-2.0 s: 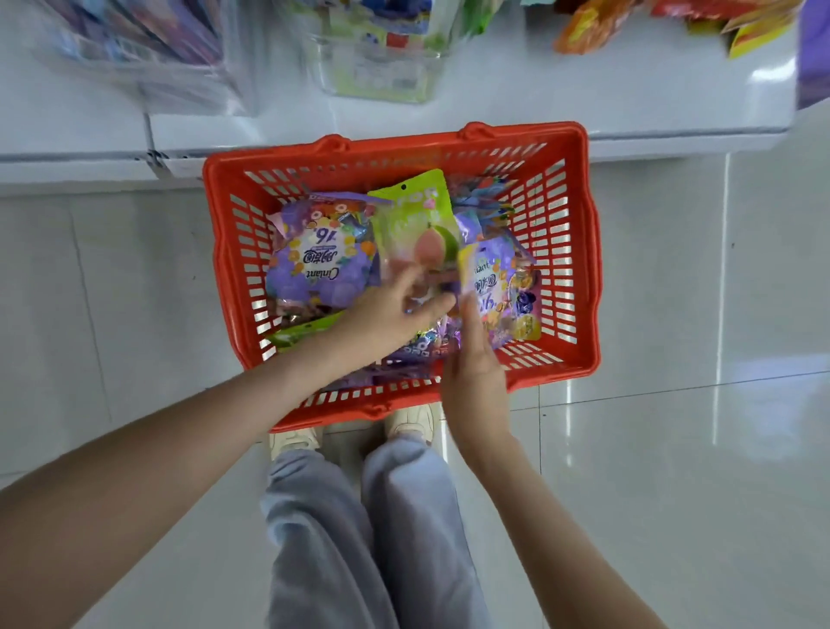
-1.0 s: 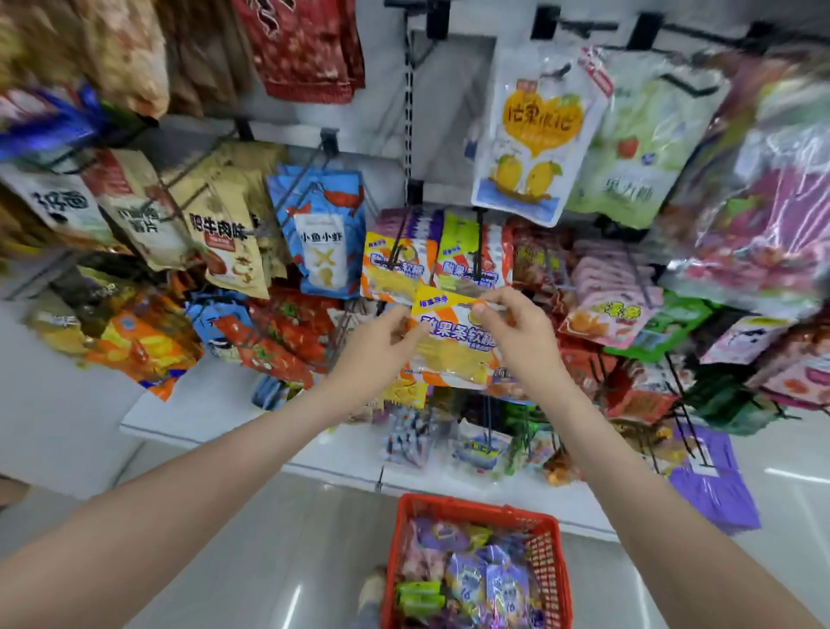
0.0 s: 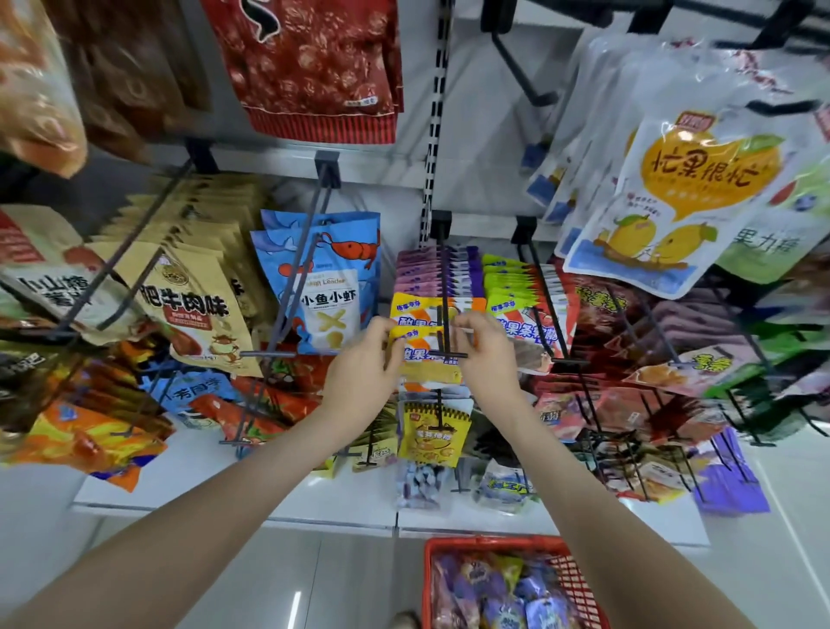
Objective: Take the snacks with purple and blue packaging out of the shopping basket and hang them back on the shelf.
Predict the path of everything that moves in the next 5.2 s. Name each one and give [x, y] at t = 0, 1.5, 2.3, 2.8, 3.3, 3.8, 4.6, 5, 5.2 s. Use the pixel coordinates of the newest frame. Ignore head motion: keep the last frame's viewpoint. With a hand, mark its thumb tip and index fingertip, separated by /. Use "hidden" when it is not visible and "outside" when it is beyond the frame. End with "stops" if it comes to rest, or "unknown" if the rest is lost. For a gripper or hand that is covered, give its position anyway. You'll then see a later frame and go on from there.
yellow and orange candy bag: [425, 348] hidden hidden hidden [581, 486] hidden hidden hidden hidden
purple Ciniant candy bag: [550, 615] [550, 615] outside outside outside outside hidden hidden hidden
purple Ciniant candy bag: hidden [477, 590] [484, 619] [503, 619] outside [678, 481] hidden hidden outside
left hand: [403, 338]/[397, 332] [455, 611]/[461, 578] [485, 627]/[482, 625] [503, 606]/[498, 606] [711, 599]/[703, 615] outside unknown
right hand: [461, 331]/[448, 330] [496, 601]/[486, 581] [540, 620]/[544, 584] outside [715, 627]/[690, 561] outside unknown

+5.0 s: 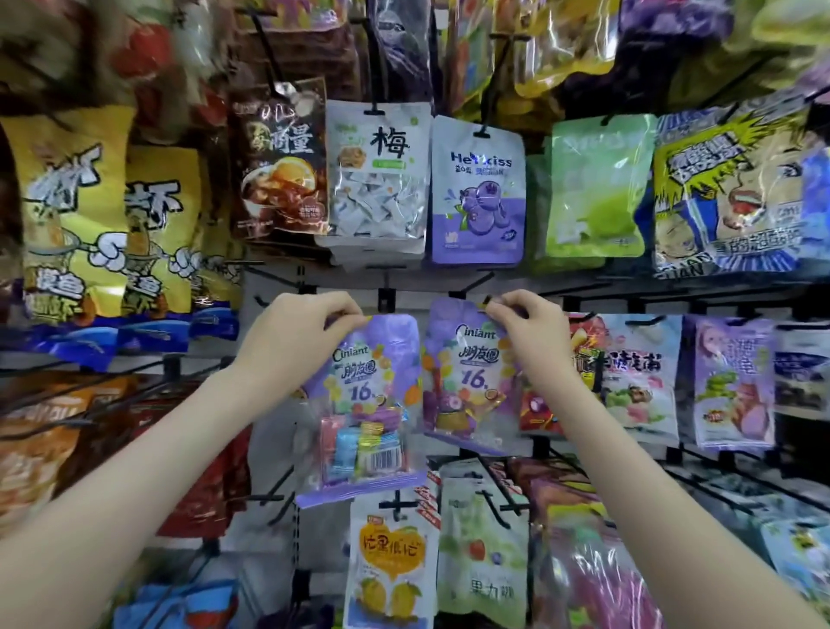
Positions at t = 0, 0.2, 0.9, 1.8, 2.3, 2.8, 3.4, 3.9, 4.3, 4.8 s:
purple Ciniant candy bag: [472, 376] [472, 373] [488, 380] [478, 354] [469, 360] [462, 364] [466, 367] [454, 330] stops
purple Ciniant candy bag: [363, 406] [362, 400] [356, 396] [441, 408] [474, 394] [370, 394] [386, 393] [415, 424] [463, 395] [490, 371]
left hand: [360, 312]/[359, 323] [361, 321]/[360, 329] [362, 318]/[362, 327] [449, 325]/[446, 331] [447, 328]/[447, 333] [333, 329]/[339, 331] [358, 333]/[362, 338] [447, 335]/[432, 356] [435, 343]/[443, 349] [456, 320]/[452, 334]
right hand: [489, 303]/[489, 310] [491, 297]/[491, 307] [493, 302]/[485, 307] [452, 339]/[462, 328] [491, 319]/[496, 339] [482, 334]/[515, 282] [500, 318]/[509, 301] [437, 373]/[431, 359] [484, 350]/[494, 357] [509, 314]/[511, 325]

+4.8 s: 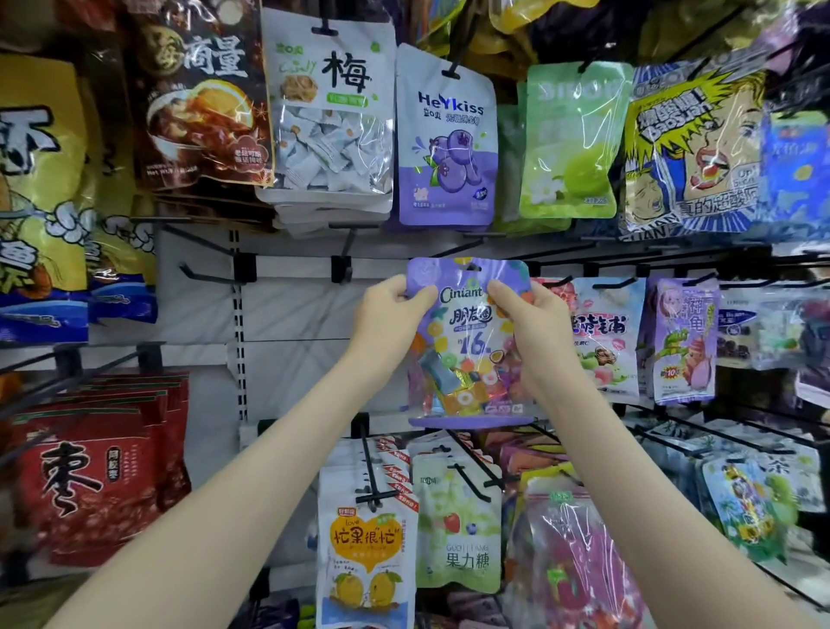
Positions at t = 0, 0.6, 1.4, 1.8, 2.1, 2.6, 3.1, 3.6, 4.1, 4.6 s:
purple Ciniant candy bag: [471, 342] [439, 340] [425, 331] stops
purple Ciniant candy bag: hidden hidden hidden outside outside outside outside outside outside [423, 484]
purple Ciniant candy bag: hidden hidden hidden hidden hidden hidden outside outside outside [126, 609]
left hand: [430, 288]/[425, 304] [408, 295]/[401, 299] [379, 476]/[377, 424] outside outside outside outside outside outside [45, 620]/[44, 617]
right hand: [489, 280]/[490, 292] [433, 330]/[458, 293] [399, 483]/[396, 428] outside outside outside outside outside outside [439, 524]/[443, 538]

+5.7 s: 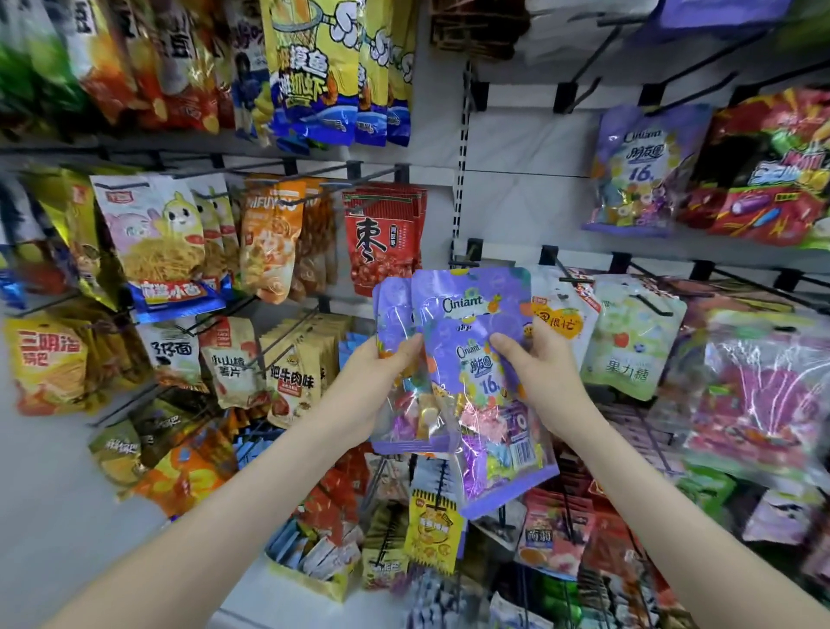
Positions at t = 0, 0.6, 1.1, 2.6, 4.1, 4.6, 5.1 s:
purple Ciniant candy bag: [477, 337] [581, 343] [478, 326] [711, 228] [644, 173] [685, 117] [685, 117]
purple Ciniant candy bag: [499, 428] [573, 375] [462, 377] [573, 249] [533, 185] [570, 190] [699, 175]
purple Ciniant candy bag: [409, 370] [428, 346] [430, 370] [519, 223] [492, 159] [527, 159] [551, 193]
purple Ciniant candy bag: hidden [378, 330] hidden [486, 194] [471, 146] [511, 140] [547, 160]
left hand: [420, 332]/[427, 334] [390, 328]/[390, 339] [443, 322]/[452, 307] [531, 198]/[522, 195] [487, 134]/[476, 132] [532, 141]/[525, 147] [544, 136]/[527, 148]
right hand: [493, 333]/[497, 342] [597, 304]/[606, 336] [460, 347]/[448, 304] [750, 176]/[763, 183] [668, 130]/[685, 138] [603, 142]/[602, 140] [751, 109]/[751, 125]

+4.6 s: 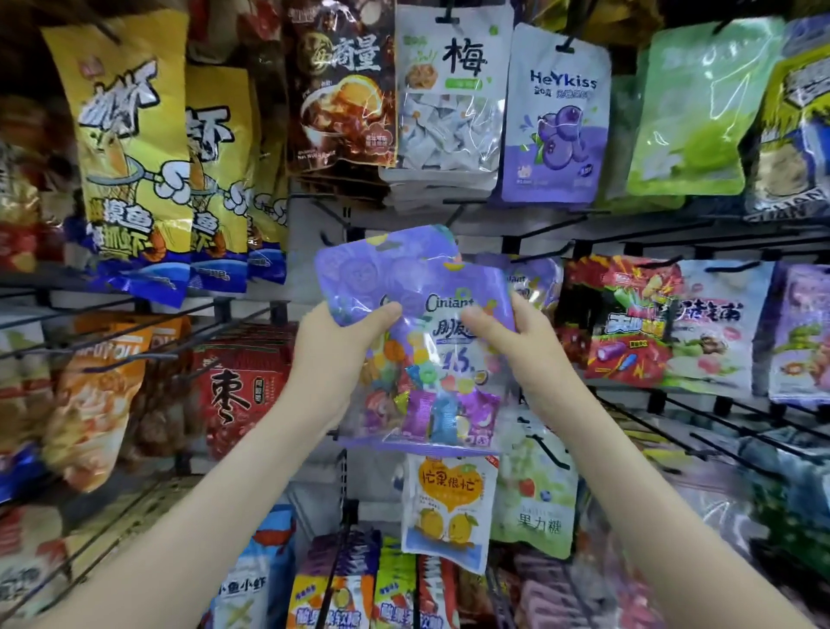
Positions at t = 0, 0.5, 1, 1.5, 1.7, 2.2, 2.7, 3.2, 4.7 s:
purple Ciniant candy bag: [438, 357] [560, 331] [558, 319] [544, 322] [530, 315] [528, 296] hidden hidden hidden
purple Ciniant candy bag: [389, 324] [422, 355] [407, 349] [424, 335] [423, 339] [434, 341] [528, 347] [565, 326] hidden
purple Ciniant candy bag: [370, 305] [414, 321] [401, 315] [418, 303] [412, 310] [426, 312] [451, 311] [436, 315] [520, 324]
left hand: [394, 304]/[384, 314] [406, 298]/[391, 308] [394, 295]/[387, 289] [415, 288]/[410, 280] [418, 293]/[412, 285] [427, 298]/[420, 291] [456, 282]/[460, 304] [415, 268]/[417, 277] [518, 282]/[515, 298]
right hand: [464, 308]/[464, 303] [589, 275]/[593, 290] [575, 245]/[591, 269] [558, 257]/[571, 277] [536, 266]/[543, 278] [500, 289]/[513, 274] [575, 289]/[585, 320] [602, 265]/[604, 292] [537, 292]/[543, 251]

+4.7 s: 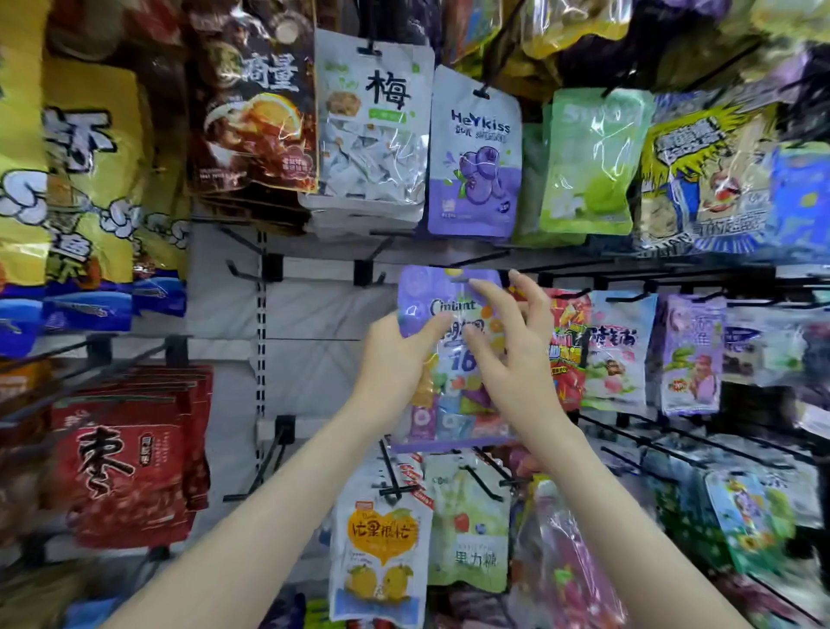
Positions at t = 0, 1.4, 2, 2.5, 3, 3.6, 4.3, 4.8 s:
purple Ciniant candy bag: [453, 359] [435, 336] [453, 345] stops
left hand: [449, 314]/[446, 331] [427, 351]/[433, 297] [409, 466]/[412, 400] unknown
right hand: [467, 325]/[471, 284] [441, 327]/[472, 288] [441, 439]/[447, 394] outside outside outside outside outside

